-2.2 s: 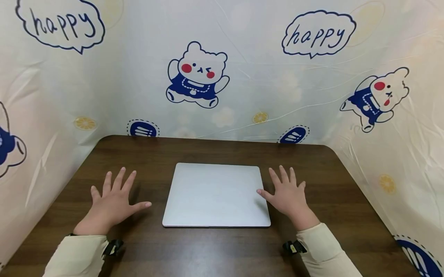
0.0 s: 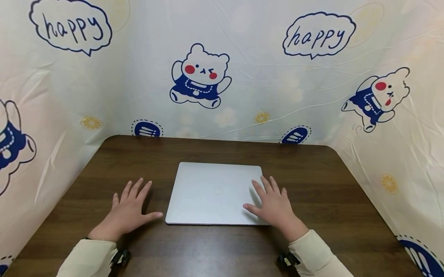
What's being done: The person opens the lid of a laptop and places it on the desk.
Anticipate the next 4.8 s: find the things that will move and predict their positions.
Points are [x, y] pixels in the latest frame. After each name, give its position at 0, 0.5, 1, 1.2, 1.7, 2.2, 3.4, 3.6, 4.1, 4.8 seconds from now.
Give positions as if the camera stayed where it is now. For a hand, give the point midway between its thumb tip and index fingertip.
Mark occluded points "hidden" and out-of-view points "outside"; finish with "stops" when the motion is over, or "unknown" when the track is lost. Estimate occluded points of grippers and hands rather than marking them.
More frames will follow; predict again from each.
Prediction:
left hand: [150, 198] [156, 201] [162, 205] stops
right hand: [242, 194] [240, 196] [236, 199] [234, 201] [230, 207] [229, 212] [226, 214] stops

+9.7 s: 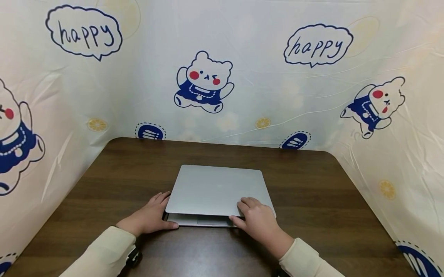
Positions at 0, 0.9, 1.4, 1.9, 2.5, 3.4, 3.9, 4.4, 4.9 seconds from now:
right hand: [228, 213] [229, 207] [230, 204] [232, 201] [236, 199] [244, 198] [249, 196] [253, 195] [258, 192]

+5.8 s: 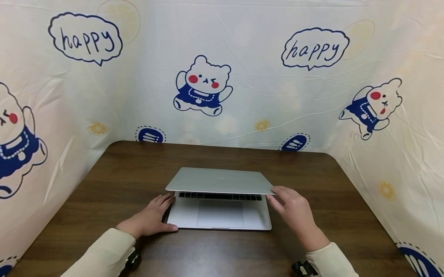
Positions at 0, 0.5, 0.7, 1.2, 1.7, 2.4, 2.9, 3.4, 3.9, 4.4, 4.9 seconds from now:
right hand: [264, 193] [264, 193] [264, 193] [267, 195] [267, 192] [267, 186] [268, 183] [268, 180] [268, 176] [268, 171] [269, 168]

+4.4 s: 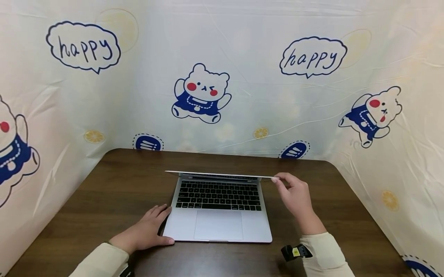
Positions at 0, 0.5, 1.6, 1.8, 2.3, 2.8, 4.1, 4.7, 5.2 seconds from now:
silver laptop: [219, 204] [219, 202] [219, 200] [219, 199] [219, 199] [219, 197] stops
right hand: [268, 180] [268, 176] [267, 169] [267, 168] [267, 166] [266, 162] [266, 157] [266, 156] [265, 154]

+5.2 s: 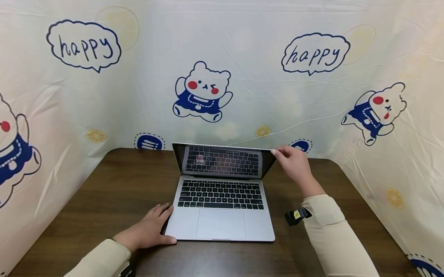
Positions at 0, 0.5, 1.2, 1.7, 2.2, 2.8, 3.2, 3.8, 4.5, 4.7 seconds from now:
right hand: [267, 152] [268, 151] [267, 149] [266, 148] [266, 147] [266, 145] [265, 144] stops

